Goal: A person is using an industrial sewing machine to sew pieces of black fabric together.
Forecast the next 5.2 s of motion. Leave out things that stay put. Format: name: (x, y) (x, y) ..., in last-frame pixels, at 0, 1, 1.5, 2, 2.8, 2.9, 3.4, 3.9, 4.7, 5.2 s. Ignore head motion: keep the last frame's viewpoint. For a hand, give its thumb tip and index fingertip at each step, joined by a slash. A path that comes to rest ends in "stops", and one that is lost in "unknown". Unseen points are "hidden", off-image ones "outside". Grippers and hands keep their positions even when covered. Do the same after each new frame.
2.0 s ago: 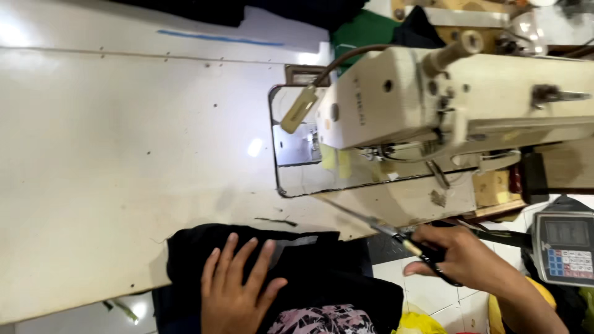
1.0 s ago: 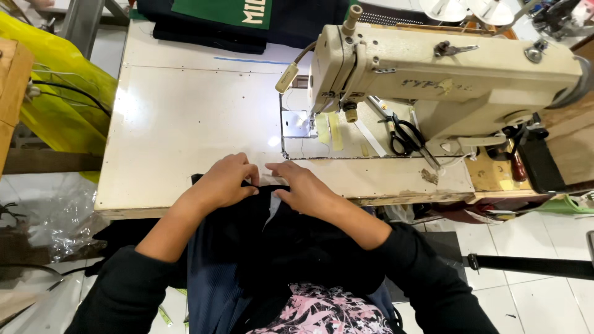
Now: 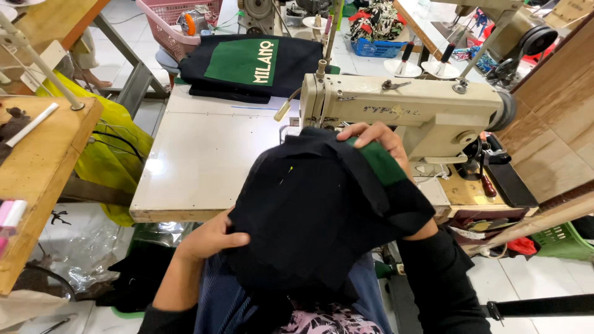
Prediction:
black garment with green panel: (311, 213) (256, 209) (259, 201) (264, 191) (262, 198) (262, 197) (259, 196) (261, 202) (262, 188) (263, 187)
left hand: (224, 235)/(262, 193) (274, 161)/(258, 129) (282, 159)/(283, 157) (280, 152)/(282, 150) (290, 175)/(290, 172) (290, 167)/(287, 169) (290, 173)/(303, 165) (297, 181)/(298, 179) (295, 156)/(293, 163) (293, 157)/(295, 161)
right hand: (375, 144)/(362, 142) (305, 172)/(297, 172) (308, 181)/(305, 176) (336, 173)/(337, 162) (309, 188)/(314, 183) (309, 193)/(312, 191) (305, 180)/(302, 175) (313, 189)/(314, 187) (321, 199)/(313, 185) (323, 198)/(314, 181)

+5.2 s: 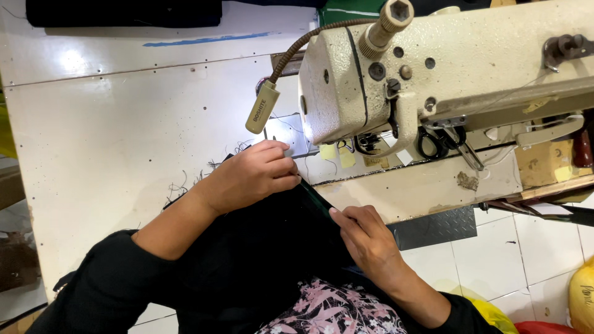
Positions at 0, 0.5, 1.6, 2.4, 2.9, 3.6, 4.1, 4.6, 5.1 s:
black garment with green panel: (251, 241) (250, 243) (249, 255) (252, 248) (254, 244) (252, 242) (253, 241) (254, 242) (254, 246)
left hand: (292, 173)/(295, 180) (294, 192)/(309, 180) (296, 208)/(303, 204) (290, 172)/(293, 184) (303, 181)/(308, 174) (303, 190)/(310, 180) (303, 187)/(306, 186) (308, 185)/(300, 186) (310, 183)/(298, 183)
right hand: (344, 223)/(333, 210) (343, 226)/(337, 216) (323, 222)/(325, 209) (350, 221)/(340, 213) (335, 219)/(340, 210) (337, 220)/(348, 219) (338, 223)/(338, 218) (341, 221)/(343, 221) (344, 214)/(343, 214)

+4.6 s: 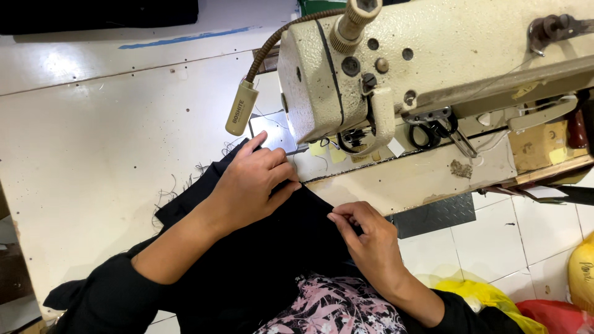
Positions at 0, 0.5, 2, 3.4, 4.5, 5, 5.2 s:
black garment with green panel: (246, 243) (247, 247) (246, 239) (243, 241) (224, 257) (210, 244) (198, 234)
left hand: (298, 182)/(290, 183) (300, 180)/(287, 180) (284, 177)/(280, 177) (290, 176)/(287, 171) (300, 208)/(291, 175) (287, 194)/(300, 172) (281, 203)/(299, 176)
right hand: (334, 217)/(336, 216) (337, 209)/(336, 209) (310, 203)/(305, 181) (316, 198)/(302, 183) (308, 200)/(301, 185) (302, 204)/(299, 182) (308, 206)/(300, 186)

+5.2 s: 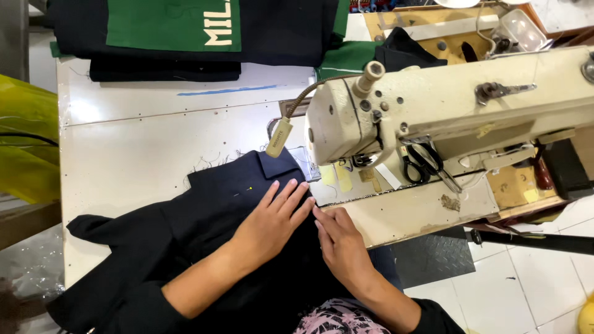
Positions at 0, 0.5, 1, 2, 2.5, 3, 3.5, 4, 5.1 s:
black garment with green panel: (223, 246) (222, 260) (234, 258) (237, 246) stops
left hand: (297, 222)/(312, 198) (304, 254)/(317, 223) (287, 151)/(277, 149) (275, 178)/(270, 190) (295, 186)/(295, 158) (293, 174)/(299, 175) (288, 172)/(297, 174) (287, 165)/(295, 178) (292, 169)/(288, 165)
right hand: (320, 225)/(314, 207) (331, 225)/(321, 216) (311, 224)/(309, 220) (310, 215)/(313, 195) (307, 217)/(304, 204) (309, 218)/(319, 196) (307, 218)/(311, 201) (311, 217)/(304, 202) (306, 216)/(308, 209)

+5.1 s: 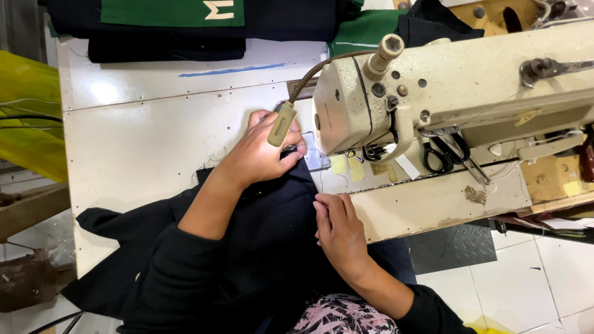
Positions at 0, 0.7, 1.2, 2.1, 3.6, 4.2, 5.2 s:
left hand: (299, 156)/(295, 152) (300, 176)/(300, 163) (300, 160)/(294, 157) (299, 170)/(282, 175) (297, 160)/(298, 160) (300, 155)/(301, 157) (298, 152)/(297, 162)
right hand: (312, 208)/(314, 200) (314, 206)/(313, 193) (314, 204)/(317, 195) (313, 204)/(314, 195) (315, 206)/(315, 183) (318, 205)/(314, 183) (317, 201)/(314, 195)

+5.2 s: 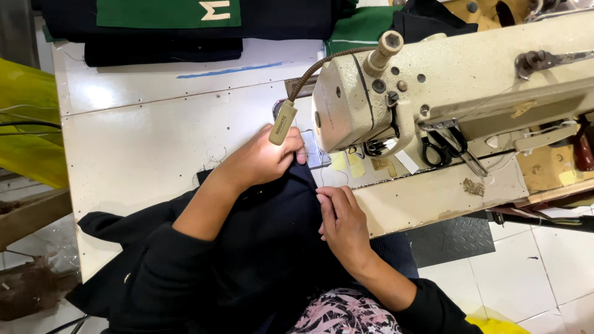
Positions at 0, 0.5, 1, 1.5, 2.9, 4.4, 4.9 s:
left hand: (299, 150)/(298, 160) (299, 169)/(293, 160) (299, 168)/(293, 160) (299, 161)/(288, 157) (302, 156)/(297, 138) (296, 150)/(302, 142) (301, 142)/(299, 141)
right hand: (319, 198)/(316, 193) (319, 194)/(314, 193) (318, 196)/(316, 188) (322, 199)/(315, 182) (319, 206)/(312, 174) stops

